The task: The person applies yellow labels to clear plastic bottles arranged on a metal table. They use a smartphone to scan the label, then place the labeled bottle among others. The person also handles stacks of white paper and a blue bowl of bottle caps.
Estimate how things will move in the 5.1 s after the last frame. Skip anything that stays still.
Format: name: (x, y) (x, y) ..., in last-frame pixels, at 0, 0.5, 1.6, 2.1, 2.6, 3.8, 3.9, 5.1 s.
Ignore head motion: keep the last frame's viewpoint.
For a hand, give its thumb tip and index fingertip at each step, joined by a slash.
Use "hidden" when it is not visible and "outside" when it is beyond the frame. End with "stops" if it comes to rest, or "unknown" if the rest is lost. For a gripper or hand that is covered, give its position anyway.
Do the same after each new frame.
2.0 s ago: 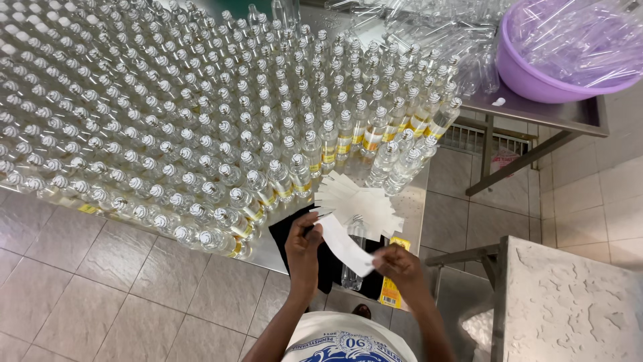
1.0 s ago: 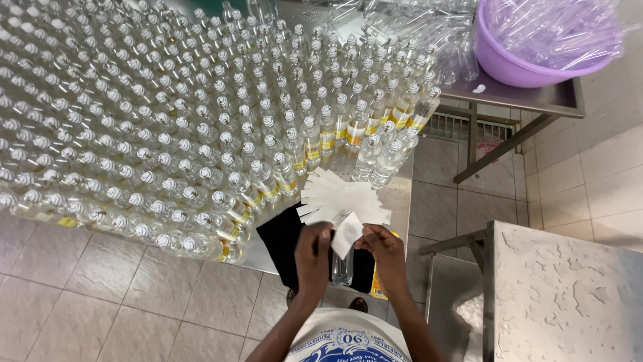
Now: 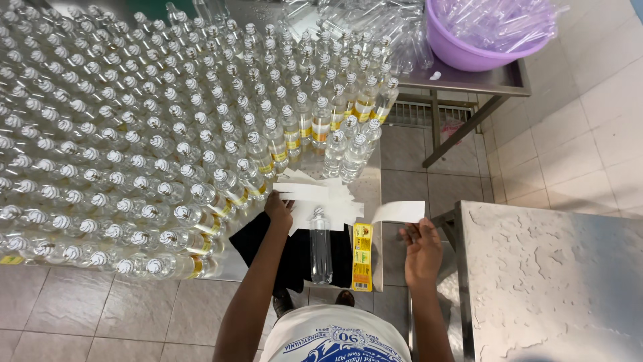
clear capped plastic bottle: (320, 246) (320, 246) (320, 246) (320, 246) (320, 246) (320, 246) (320, 246) (300, 239)
yellow bottle label: (398, 211) (367, 217) (350, 233) (324, 252) stops
left hand: (272, 188)/(276, 188) (332, 245)/(341, 223) (324, 245)/(324, 231) (313, 263)/(303, 260) (315, 265)/(303, 266) (320, 264)/(299, 260) (320, 264)/(300, 260) (319, 275)/(312, 259)
right hand: (425, 229)/(422, 227) (395, 232)/(390, 231) (354, 251)/(354, 249) (333, 261)/(336, 269) (331, 269)/(334, 275) (330, 268)/(335, 276) (325, 271)/(334, 276) (316, 286)/(334, 260)

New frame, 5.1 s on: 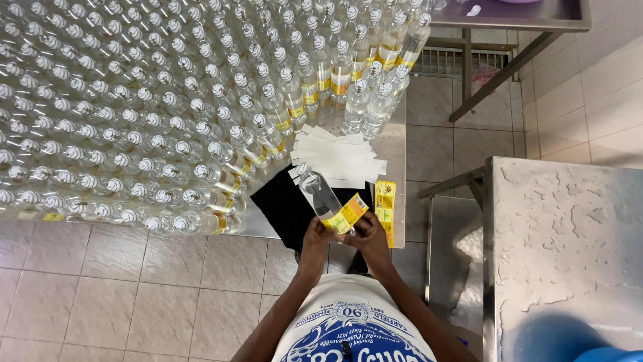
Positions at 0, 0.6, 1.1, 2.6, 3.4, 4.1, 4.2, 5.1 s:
clear capped plastic bottle: (321, 199) (310, 212) (321, 186) (287, 123) stops
yellow bottle label: (344, 216) (328, 221) (321, 203) (289, 132) (293, 135) stops
clear capped plastic bottle: (378, 111) (378, 111) (378, 111) (378, 111) (377, 111) (348, 197) stops
left hand: (341, 234)/(334, 218) (348, 225)/(336, 205) (285, 184)/(307, 166) (306, 186)/(302, 172) (311, 227)/(319, 223) (306, 229)/(311, 224) (322, 228)/(325, 220) (346, 225)/(351, 216)
right hand: (338, 244)/(356, 219) (323, 239)/(331, 204) (312, 218)/(320, 187) (281, 142)/(295, 115) (368, 120)/(395, 99) (341, 205)/(354, 209) (336, 207)/(356, 209) (387, 204)/(395, 198)

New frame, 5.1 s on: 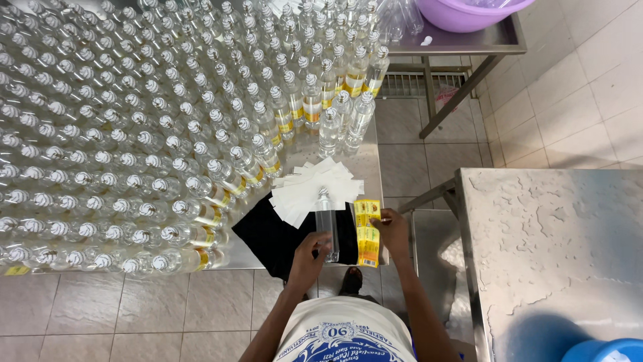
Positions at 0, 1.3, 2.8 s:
yellow bottle label: (368, 233) (309, 260) (310, 264)
left hand: (329, 249)/(334, 239) (295, 247)/(297, 251) (297, 251)/(298, 255)

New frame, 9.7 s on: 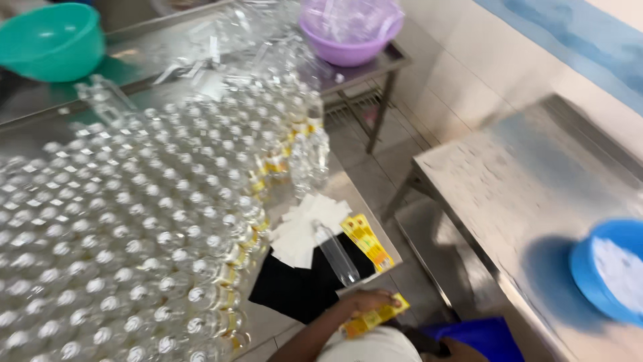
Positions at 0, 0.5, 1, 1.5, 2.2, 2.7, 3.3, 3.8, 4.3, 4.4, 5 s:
yellow bottle label: (374, 316) (394, 325) (398, 326) (394, 329) (398, 342) (396, 344) (396, 341) (405, 353) (414, 342) (409, 337) (415, 303)
black smartphone: hidden (434, 344) (436, 344) (434, 349) outside outside outside outside (455, 358) (450, 348) (440, 303)
left hand: (403, 309)/(402, 301) (427, 330)/(425, 331) (430, 324)/(426, 326) (425, 325)/(424, 328) (431, 338)/(430, 340) (430, 338)/(421, 331) (429, 335)/(423, 332) (438, 348)/(428, 341) (443, 329)/(443, 332) (436, 321)/(436, 326) (423, 282)/(421, 287)
right hand: (422, 361)/(435, 355) outside/(432, 343) outside/(449, 334) outside/(449, 327) outside/(457, 343) outside/(457, 349) outside/(458, 346) outside outside/(450, 355) outside/(449, 340) (439, 336)/(448, 294)

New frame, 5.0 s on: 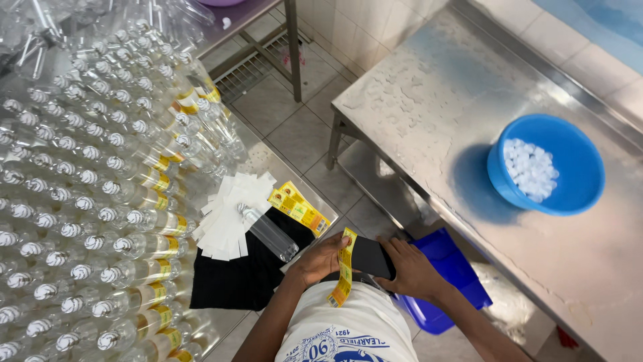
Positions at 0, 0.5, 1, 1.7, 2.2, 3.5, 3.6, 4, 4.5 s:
yellow bottle label: (345, 267) (351, 231) (351, 216) (351, 217) (347, 208) (342, 202) (342, 202) (339, 199) (344, 230)
black smartphone: (370, 257) (373, 221) (373, 200) (373, 203) (382, 206) (373, 204) (372, 204) (365, 204) (377, 221)
left hand: (348, 245)/(348, 249) (354, 210)/(352, 214) (352, 192)/(358, 190) (355, 193)/(360, 194) (361, 188)/(369, 192) (348, 178)/(356, 177) (346, 176)/(356, 171) (331, 174)/(338, 179) (363, 209)/(372, 208)
right hand: (375, 287)/(378, 243) (382, 247)/(380, 208) (384, 224)/(380, 179) (383, 228)/(380, 184) (387, 180)/(372, 211) (367, 208)/(368, 198) (366, 205)/(365, 200) (361, 198)/(355, 205) (363, 201)/(374, 206)

